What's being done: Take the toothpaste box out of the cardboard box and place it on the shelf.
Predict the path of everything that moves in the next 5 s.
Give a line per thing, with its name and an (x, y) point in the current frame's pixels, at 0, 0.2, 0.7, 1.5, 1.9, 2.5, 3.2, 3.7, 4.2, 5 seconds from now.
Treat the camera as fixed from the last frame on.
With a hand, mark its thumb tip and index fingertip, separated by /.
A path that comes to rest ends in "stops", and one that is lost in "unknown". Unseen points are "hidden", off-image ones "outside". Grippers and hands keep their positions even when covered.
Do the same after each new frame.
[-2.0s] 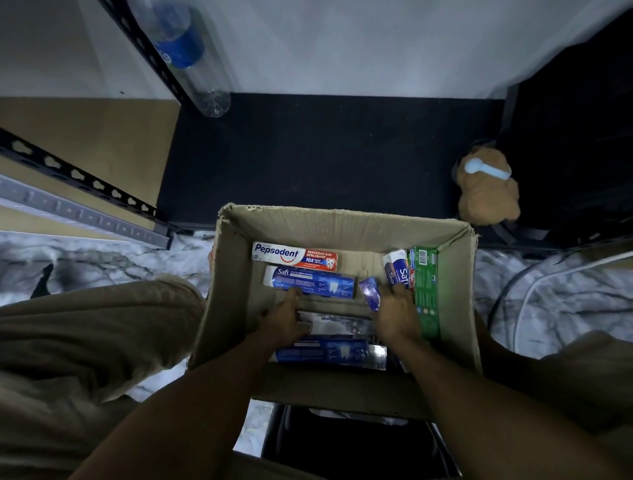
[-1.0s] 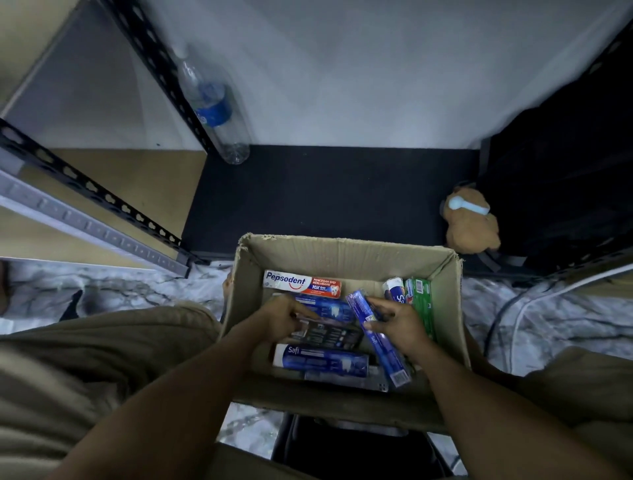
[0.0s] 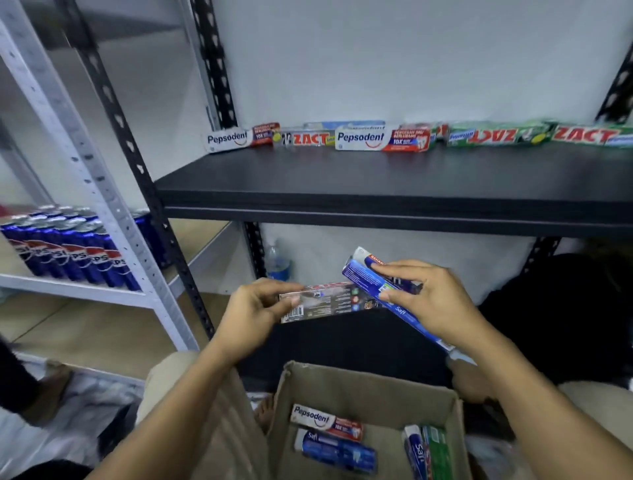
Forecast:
silver Zact toothpaste box: (328, 301) (323, 262) (281, 175) (263, 146) (247, 144) (242, 143) (235, 147) stops
blue Safi toothpaste box: (401, 305) (409, 257) (402, 159) (348, 161) (314, 151) (304, 143) (315, 146) stops
left hand: (297, 300)/(302, 288) (283, 263)/(289, 251) (237, 167)/(243, 156) (233, 149)/(238, 143) (209, 142)/(214, 141) (210, 143)/(212, 136) (274, 155)/(263, 142) (318, 251)/(301, 200) (338, 427)/(340, 387) outside
right hand: (382, 297)/(376, 267) (390, 251)/(380, 214) (396, 163)/(379, 131) (335, 162)/(321, 145) (305, 154)/(291, 140) (294, 146)/(284, 132) (300, 167)/(306, 149) (347, 285)/(342, 239) (403, 441)/(397, 399) outside/(423, 448)

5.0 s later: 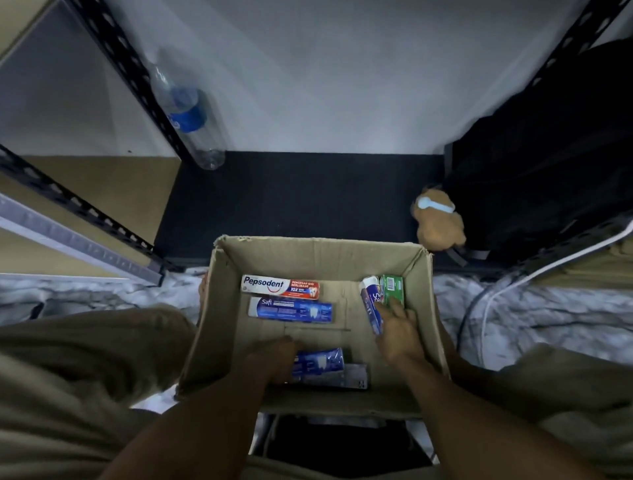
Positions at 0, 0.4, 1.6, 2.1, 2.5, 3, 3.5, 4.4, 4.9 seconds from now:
blue Safi toothpaste box: (309, 362) (310, 361) (293, 277) (336, 187) (348, 65) hidden hidden outside outside
green Zact toothpaste box: (394, 295) (386, 302) (372, 284) (493, 175) hidden hidden outside outside outside
left hand: (296, 373)/(308, 344) (296, 367)/(311, 340) (290, 276)/(302, 254) (327, 184)/(338, 139) (316, 77)/outside unknown
right hand: (384, 336)/(380, 297) (377, 341)/(368, 298) (368, 309)/(368, 268) (495, 229)/(510, 145) unknown

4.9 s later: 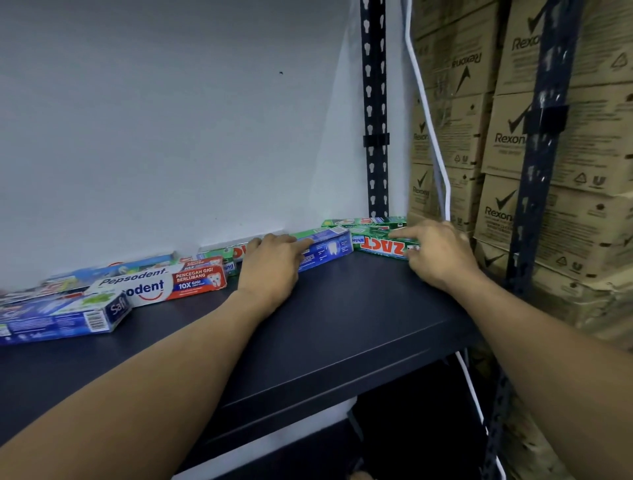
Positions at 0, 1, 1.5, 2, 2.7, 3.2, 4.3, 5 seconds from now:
green Zact toothpaste box: (388, 244) (410, 256) stops
blue Safi toothpaste box: outside outside outside outside outside outside outside (258, 389)
left hand: (298, 252)/(309, 239) (174, 441)/(177, 383) outside outside outside outside outside outside
right hand: (410, 247)/(391, 230) (212, 466)/(216, 381) outside outside outside outside outside (280, 411)/(229, 402)

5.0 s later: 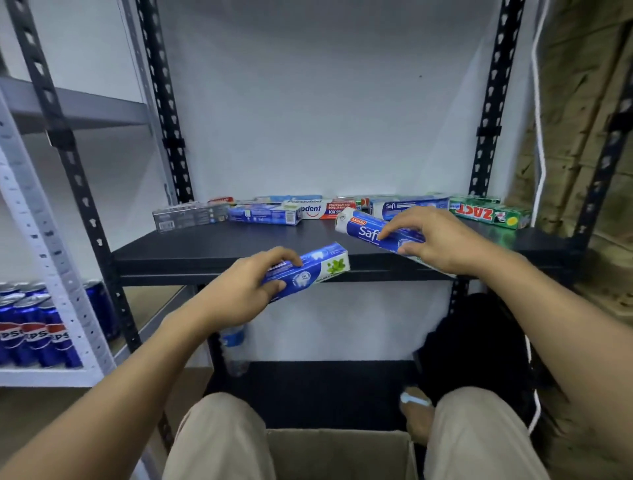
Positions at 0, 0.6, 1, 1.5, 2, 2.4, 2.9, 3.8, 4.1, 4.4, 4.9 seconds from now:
blue Safi toothpaste box: (302, 272) (331, 234) (353, 225) (355, 221) (350, 218) stops
blue Safi toothpaste box: (391, 238) (421, 224) (439, 220) (448, 220) (454, 219) stops
left hand: (282, 282)/(297, 264) (311, 229)/(332, 219) (336, 222)/(357, 213) (342, 217)/(360, 207) (346, 224)/(349, 210) (322, 284)/(319, 253) outside/(299, 446) outside outside outside outside/(302, 477)
right hand: (398, 251)/(380, 236) (440, 227)/(412, 200) (458, 221)/(433, 204) (461, 222)/(439, 206) (417, 229)/(414, 209) (355, 302)/(350, 270) outside/(331, 455) outside outside outside outside

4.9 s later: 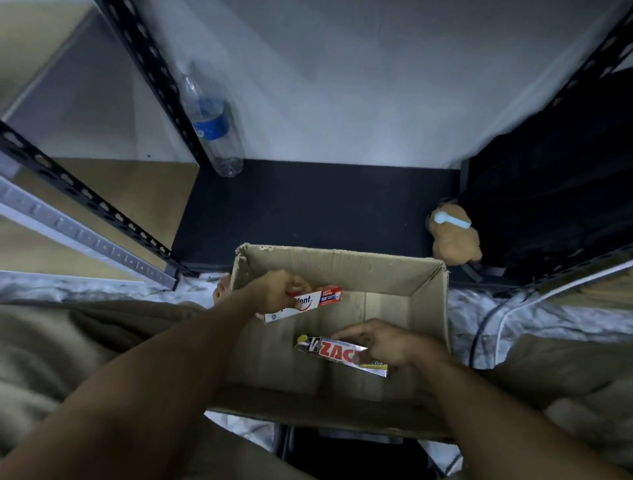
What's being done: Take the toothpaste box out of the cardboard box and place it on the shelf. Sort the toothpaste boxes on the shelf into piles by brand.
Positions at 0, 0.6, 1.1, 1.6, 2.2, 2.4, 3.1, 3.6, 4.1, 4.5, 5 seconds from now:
white and red Pepsodent box: (302, 304) (318, 253) hidden hidden hidden hidden hidden outside outside hidden hidden
silver Zact toothpaste box: (341, 354) (408, 289) hidden outside outside outside outside stops
left hand: (302, 306)/(310, 293) (300, 235)/(315, 213) (168, 72)/(194, 1) unknown
right hand: (352, 361)/(329, 338) (425, 295)/(402, 263) unknown

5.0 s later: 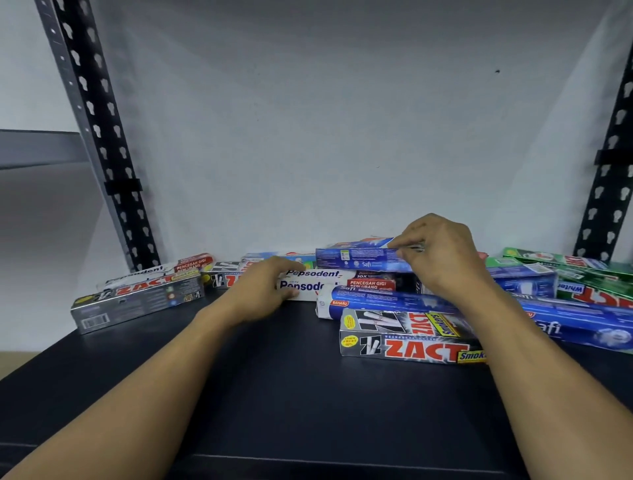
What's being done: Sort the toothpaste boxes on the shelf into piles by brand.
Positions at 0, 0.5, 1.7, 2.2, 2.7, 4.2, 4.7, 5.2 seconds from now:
silver Zact toothpaste box: (139, 300) (139, 300) (152, 300) (154, 314) (230, 279) (321, 266) (287, 269) (287, 269)
blue Safi toothpaste box: (371, 257) (376, 259) (395, 257) stops
large white and red Pepsodent box: (331, 284) (344, 296) (335, 298) stops
green Zact toothpaste box: hidden (347, 270) (322, 276) (331, 204) (432, 228) stops
silver Zact toothpaste box: (235, 275) (235, 275) (235, 275) (235, 275) hidden (253, 277) (262, 294) (278, 310)
left hand: (296, 289)/(303, 266) (320, 308)/(327, 282) (147, 301)/(165, 276) (159, 316)/(173, 287) (236, 276)/(251, 255) (232, 294)/(228, 266) (265, 325)/(262, 286) (259, 341)/(278, 298)
right hand: (401, 246)/(393, 243) (364, 272)/(349, 249) (325, 283)/(310, 263) (336, 202)/(315, 173) (405, 217)/(381, 215) (361, 247)/(350, 239) (293, 273)/(280, 249) (305, 284)/(276, 295)

